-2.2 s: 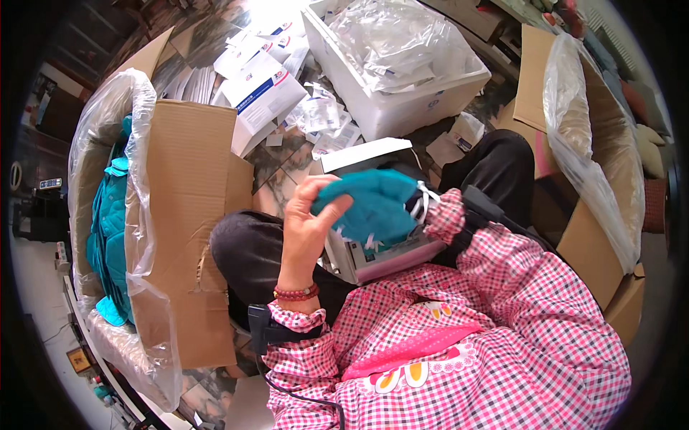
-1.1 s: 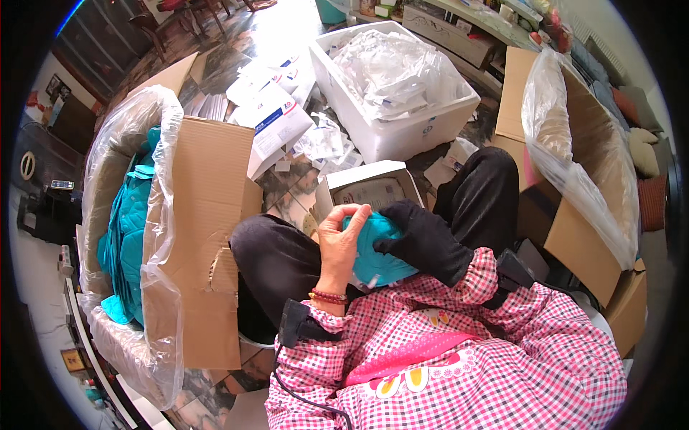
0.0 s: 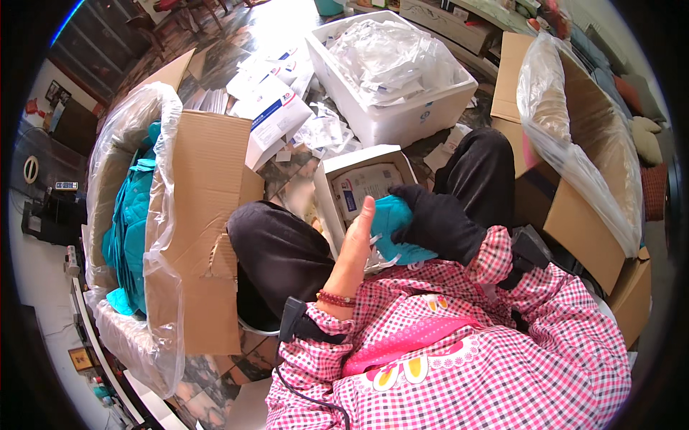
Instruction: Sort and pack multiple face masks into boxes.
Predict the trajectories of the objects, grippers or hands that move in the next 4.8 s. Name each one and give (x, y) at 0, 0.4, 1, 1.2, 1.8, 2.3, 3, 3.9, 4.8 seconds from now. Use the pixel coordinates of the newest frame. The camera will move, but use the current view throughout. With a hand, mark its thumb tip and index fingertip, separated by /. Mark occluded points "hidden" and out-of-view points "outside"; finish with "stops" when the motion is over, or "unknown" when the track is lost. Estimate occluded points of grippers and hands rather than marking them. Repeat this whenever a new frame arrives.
stack of teal face masks with white straps: (396, 229) (398, 252) (409, 202) (424, 190) (470, 152) (460, 173) (479, 163) (478, 170) (440, 254)
left hand: (378, 203)/(383, 208) (371, 222)/(381, 221) (391, 227)/(388, 218) (374, 222)/(368, 221) (347, 218)/(345, 223) (357, 242)/(350, 223) (372, 242)/(369, 231) (373, 246)/(374, 248) (383, 244)/(378, 239)
right hand: (399, 234)/(399, 197) (401, 260)/(402, 223) (413, 207)/(404, 179) (428, 193)/(423, 168) (470, 152)/(463, 137) (461, 172)/(451, 148) (481, 155)/(473, 143) (480, 168)/(471, 152) (437, 275)/(419, 251)

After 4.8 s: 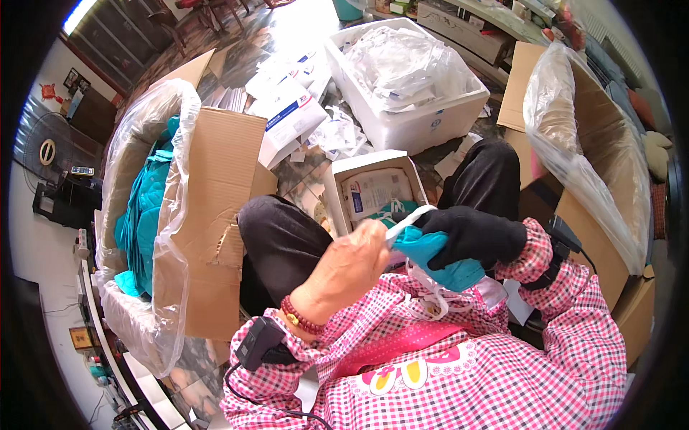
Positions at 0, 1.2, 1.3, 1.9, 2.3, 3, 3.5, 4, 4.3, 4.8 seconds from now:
stack of teal face masks with white straps: (436, 256) (505, 386) (496, 384) (452, 302) (446, 301) (443, 292) (437, 290) (466, 335) (486, 355) (501, 322)
left hand: (381, 243)/(377, 238) (379, 409)/(372, 402) (380, 395)/(380, 388) (409, 323)/(410, 294) (412, 319)/(423, 305) (401, 304)/(407, 270) (397, 303)/(404, 279) (401, 356)/(399, 344) (370, 387)/(371, 378) (358, 389)/(364, 385)
right hand: (433, 276)/(416, 252) (505, 420)/(469, 398) (495, 414)/(455, 391) (450, 287)/(409, 268) (471, 315)/(415, 249) (448, 297)/(410, 254) (439, 300)/(415, 244) (446, 339)/(432, 313) (478, 370)/(452, 347) (494, 325)/(472, 302)

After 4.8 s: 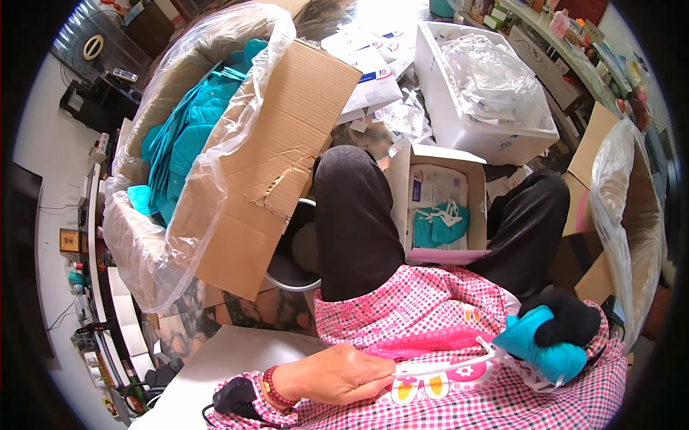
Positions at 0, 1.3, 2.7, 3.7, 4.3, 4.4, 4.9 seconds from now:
stack of teal face masks with white straps: (538, 344) (516, 225) (501, 238) (565, 193) (506, 179) (495, 184) (537, 155)
left hand: (386, 381)/(388, 377) (329, 236)/(328, 236) (445, 256)/(442, 246) (310, 300)/(309, 297) (443, 259)/(430, 200) (472, 251)/(458, 202) (429, 277)/(437, 282)
right hand: (529, 346)/(513, 320) (543, 199)/(501, 179) (523, 206)/(485, 202) (587, 169)/(564, 156) (527, 153)/(502, 137) (520, 155)/(495, 139) (565, 144)/(551, 125)

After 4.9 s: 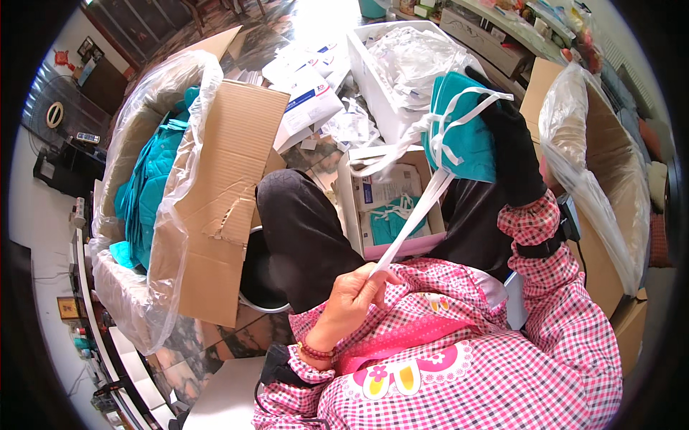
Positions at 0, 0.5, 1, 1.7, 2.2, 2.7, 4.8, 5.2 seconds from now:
stack of teal face masks with white straps: (461, 127) (411, 274) (455, 354) (499, 177) (423, 172) (401, 188) (406, 192) (447, 151)
left hand: (382, 274)/(393, 277) (366, 255)/(373, 241) (401, 347)/(403, 338) (252, 274)/(271, 265) (264, 272)/(256, 266) (392, 226)/(379, 204) (400, 231)/(396, 223) (389, 279)/(386, 287)
right hand: (491, 107)/(475, 93) (408, 276)/(387, 257) (434, 331)/(412, 322) (499, 172)/(485, 162) (457, 157)/(442, 145) (409, 198)/(394, 179) (411, 186)/(396, 167) (449, 125)/(440, 130)

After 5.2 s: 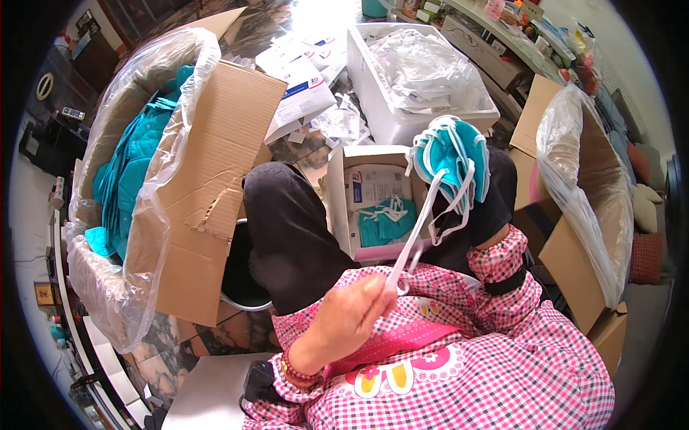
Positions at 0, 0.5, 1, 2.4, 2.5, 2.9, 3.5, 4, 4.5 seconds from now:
stack of teal face masks with white straps: (452, 158) (454, 158) (436, 160) (436, 236) (403, 265) (389, 278) (374, 289) (429, 253) (403, 198)
left hand: (387, 283)/(382, 291) (331, 252)/(346, 245) (347, 266)/(334, 241) (334, 236)/(329, 230) (356, 250)/(355, 237) (348, 264)/(349, 259) (360, 293)/(364, 268) (264, 289)/(262, 289) (250, 258)/(245, 253)
right hand: (452, 132)/(442, 136) (464, 136)/(451, 142) (454, 152)/(439, 159) (444, 192)/(413, 179) (401, 235)/(374, 224) (376, 244)/(369, 261) (368, 270)/(364, 263) (421, 237)/(422, 239) (406, 180)/(407, 176)

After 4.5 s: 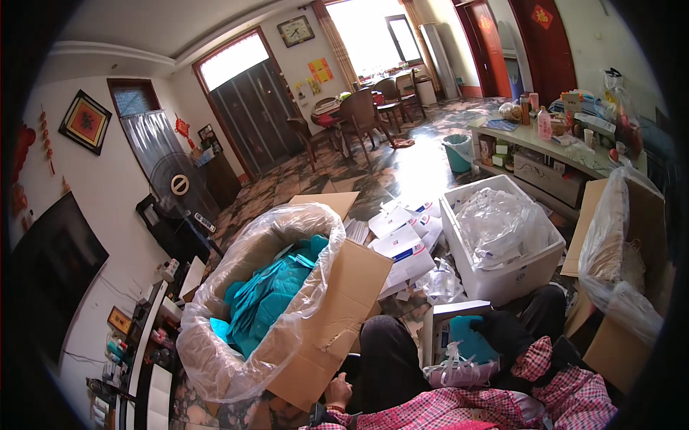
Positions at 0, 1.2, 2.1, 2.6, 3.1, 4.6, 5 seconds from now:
stack of teal face masks with white straps: (472, 339) (463, 337) (455, 361) (449, 362) (456, 365) (455, 354) (443, 353)
left hand: (350, 381)/(347, 377) (451, 338)/(440, 340) (455, 350)/(449, 346) (452, 349)/(449, 342) (457, 341)/(452, 341) (463, 318)/(458, 324) (451, 320)/(443, 324)
right hand: (473, 325)/(477, 322) (476, 330)/(476, 331) (470, 341)/(466, 319) (468, 348)/(458, 338) (466, 342)/(462, 336) (466, 324)/(458, 314) (454, 349)/(450, 350)

